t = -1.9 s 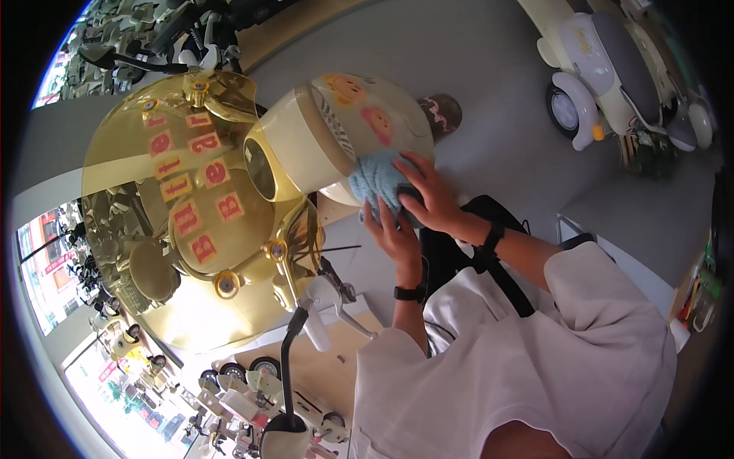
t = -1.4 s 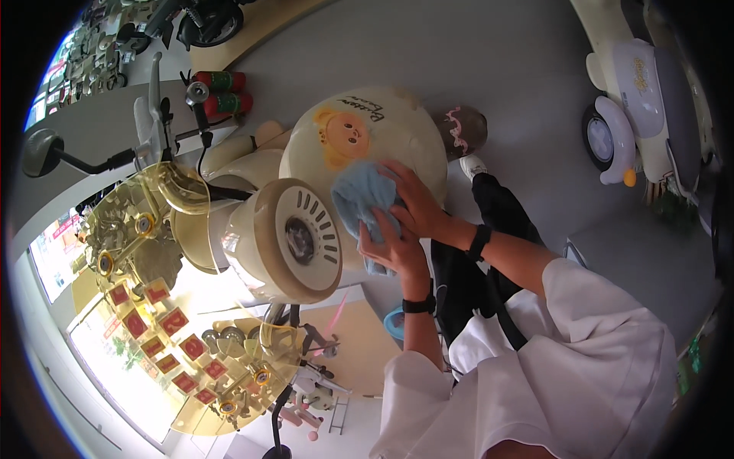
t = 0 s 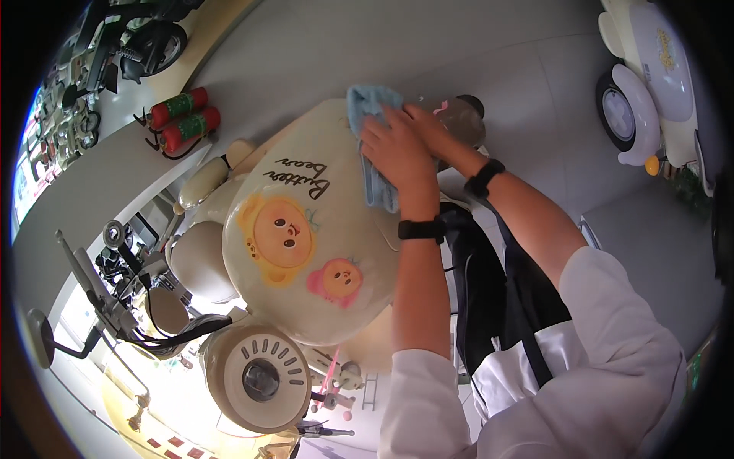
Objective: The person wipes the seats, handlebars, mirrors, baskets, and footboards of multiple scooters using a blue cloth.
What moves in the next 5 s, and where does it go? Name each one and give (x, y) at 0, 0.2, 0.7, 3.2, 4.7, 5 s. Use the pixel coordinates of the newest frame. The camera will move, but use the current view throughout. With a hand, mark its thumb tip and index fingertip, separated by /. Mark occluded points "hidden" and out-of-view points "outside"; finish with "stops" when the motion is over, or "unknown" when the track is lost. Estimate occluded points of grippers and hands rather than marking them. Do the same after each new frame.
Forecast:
blue cloth: (374, 124) (420, 175) (352, 190) (322, 421) (250, 370) (184, 344)
left hand: (400, 122)/(383, 106) (444, 195)/(434, 172) (397, 211)/(371, 196) (343, 424)/(324, 422) (261, 380)/(247, 373) (194, 349)/(183, 347)
right hand: (388, 124)/(394, 118) (434, 177)/(432, 166) (384, 197)/(375, 163) (354, 429)/(323, 431) (269, 376)/(258, 374) (195, 345)/(182, 342)

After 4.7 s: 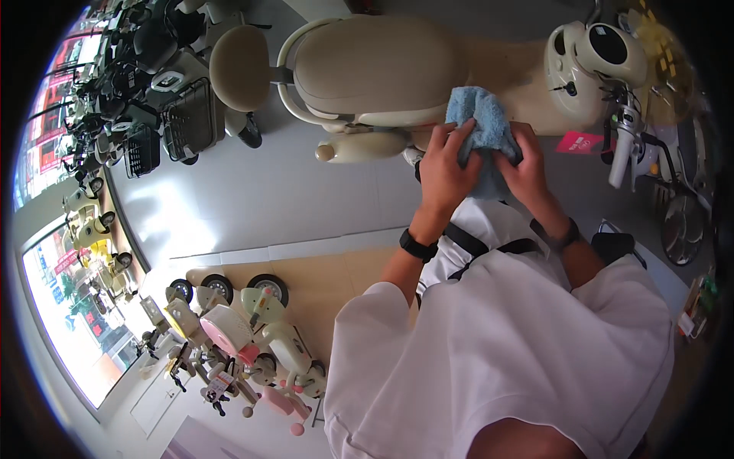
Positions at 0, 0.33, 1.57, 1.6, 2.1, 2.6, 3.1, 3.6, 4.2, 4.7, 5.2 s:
blue cloth: (479, 129) (275, 82) (242, 62) (243, 59) (269, 32) (253, 66) (263, 42) (244, 89) (188, 121) (172, 112) (175, 108)
left hand: (481, 158)/(478, 126) (279, 107)/(261, 88) (232, 72)/(229, 57) (232, 67)/(228, 53) (250, 18)/(263, 19) (247, 93)/(239, 66) (249, 52)/(242, 34) (239, 110)/(234, 89) (189, 131)/(184, 118) (171, 118)/(176, 114) (171, 117)/(170, 110)
right hand: (499, 154)/(506, 130) (303, 93)/(295, 65) (261, 63)/(268, 54) (260, 58)/(268, 52) (268, 16)/(287, 19) (261, 85)/(272, 60) (277, 49)/(298, 41) (255, 105)/(258, 82) (184, 132)/(198, 108) (173, 129)/(170, 104) (181, 117)/(173, 98)

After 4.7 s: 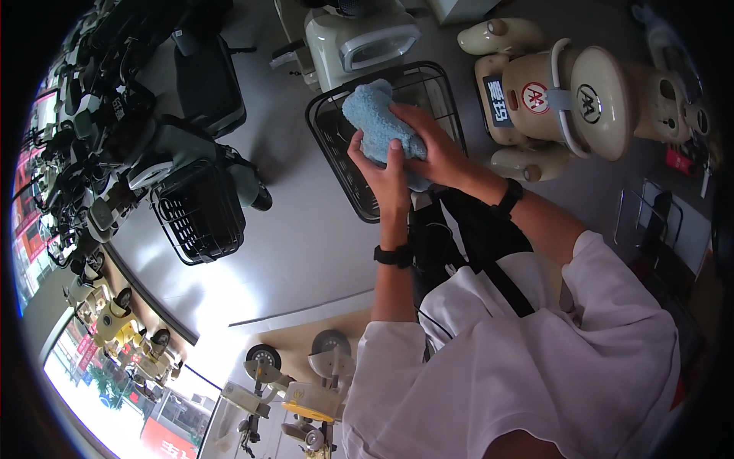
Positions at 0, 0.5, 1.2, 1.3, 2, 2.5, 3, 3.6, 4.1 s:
blue cloth: (381, 123) (373, 113) (375, 109) (378, 117) (422, 198) (421, 109) (454, 169) (457, 125) (453, 143)
left hand: (390, 138)/(362, 128) (371, 135)/(339, 118) (377, 130)/(357, 89) (374, 137)/(356, 99) (405, 214)/(408, 191) (398, 113)/(398, 88) (443, 183)/(451, 161) (448, 129)/(466, 102) (458, 154)/(468, 128)
right hand: (395, 163)/(395, 103) (395, 135)/(383, 89) (387, 108)/(365, 93) (391, 117)/(370, 102) (435, 202)/(422, 196) (424, 109)/(415, 86) (467, 189)/(462, 168) (455, 136)/(462, 109) (452, 158)/(452, 139)

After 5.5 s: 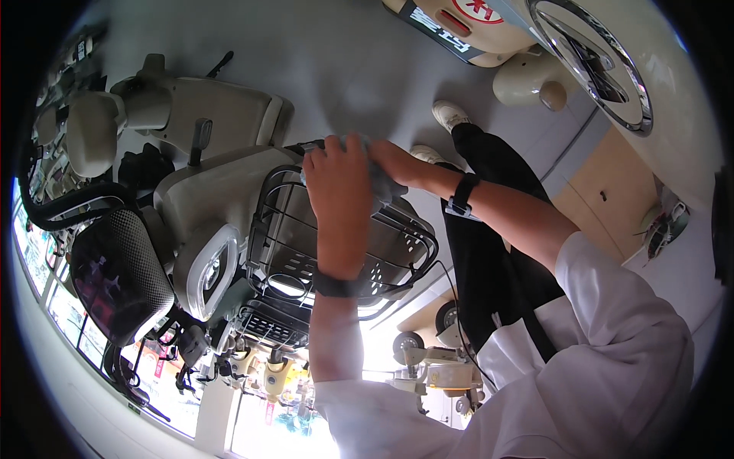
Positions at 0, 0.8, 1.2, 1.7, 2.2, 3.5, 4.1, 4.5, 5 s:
blue cloth: (373, 170) (437, 235) (418, 258) (387, 295) (350, 287) (304, 270) (361, 289) (306, 284) (358, 286)
left hand: (357, 169)/(354, 137) (459, 249)/(462, 237) (438, 278)/(441, 266) (397, 302)/(401, 298) (362, 283)/(348, 268) (315, 269)/(303, 253) (388, 308)/(353, 312) (320, 280)/(284, 285) (381, 294)/(356, 291)
right hand: (365, 158)/(357, 162) (465, 216)/(446, 208) (435, 251)/(420, 233) (401, 291)/(396, 266) (356, 310)/(333, 307) (317, 276)/(287, 286) (391, 291)/(373, 299) (332, 286)/(292, 288) (380, 283)/(348, 291)

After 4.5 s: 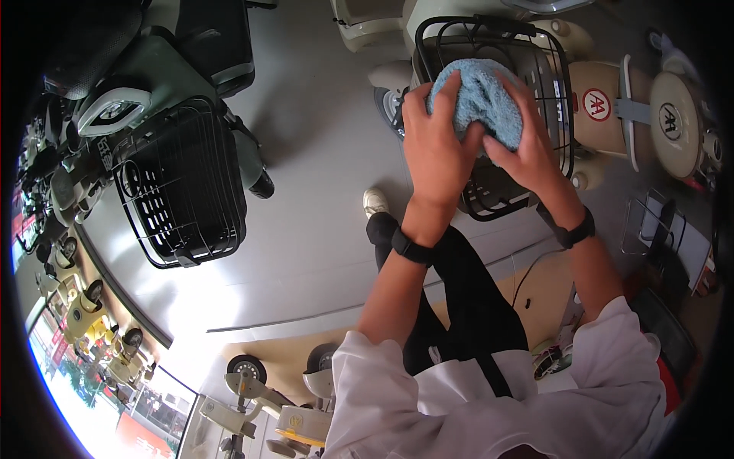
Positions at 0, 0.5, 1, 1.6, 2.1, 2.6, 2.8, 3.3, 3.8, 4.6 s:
blue cloth: (479, 101) (479, 171) (424, 254) (198, 151) (220, 119) (249, 201) (248, 212) (203, 242) (161, 188) hidden
left hand: (470, 121)/(454, 75) (478, 207)/(455, 182) (412, 271)/(408, 230) (196, 179)/(173, 142) (218, 149)/(203, 107) (240, 226)/(236, 195) (242, 234)/(239, 209) (199, 257)/(187, 240) (165, 205)/(150, 180) unknown
right hand: (489, 135)/(504, 79) (499, 186)/(489, 159) (442, 261)/(445, 228) (226, 167)/(215, 128) (242, 140)/(235, 99) (272, 220)/(265, 192) (273, 238)/(268, 213) (219, 262)/(204, 244) (170, 196)/(157, 181) unknown

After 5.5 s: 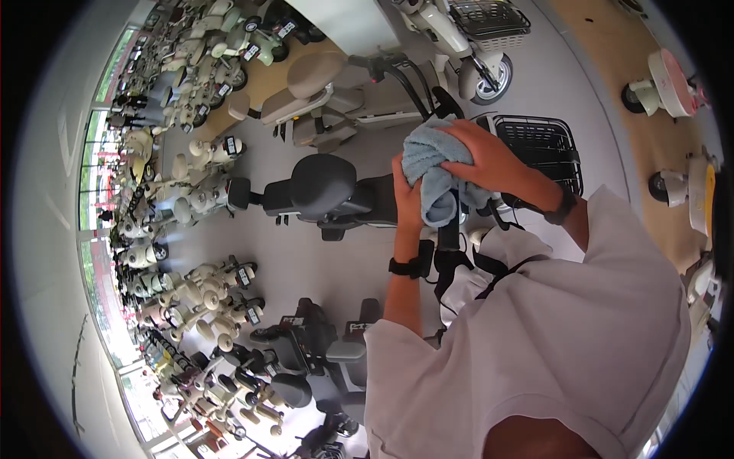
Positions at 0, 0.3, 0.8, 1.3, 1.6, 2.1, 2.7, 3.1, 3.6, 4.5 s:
blue cloth: (439, 170) (452, 217) (452, 194) (446, 237) (415, 224) (420, 143) (450, 143) (462, 126) (460, 125) (384, 205)
left hand: (428, 175)/(416, 151) (439, 224)/(430, 198) (446, 199)/(440, 168) (428, 253)/(427, 216) (385, 235)/(371, 204) (402, 150)/(397, 121) (431, 153)/(439, 132) (448, 130)/(453, 114) (447, 133)/(452, 117) (375, 213)/(379, 196)
right hand: (449, 167)/(440, 129) (463, 238)/(458, 190) (457, 209)/(470, 172) (446, 271)/(444, 234) (399, 264)/(384, 228) (414, 171)/(398, 140) (440, 158)/(444, 135) (450, 138)/(464, 121) (449, 142)/(461, 119) (390, 217)/(389, 196)

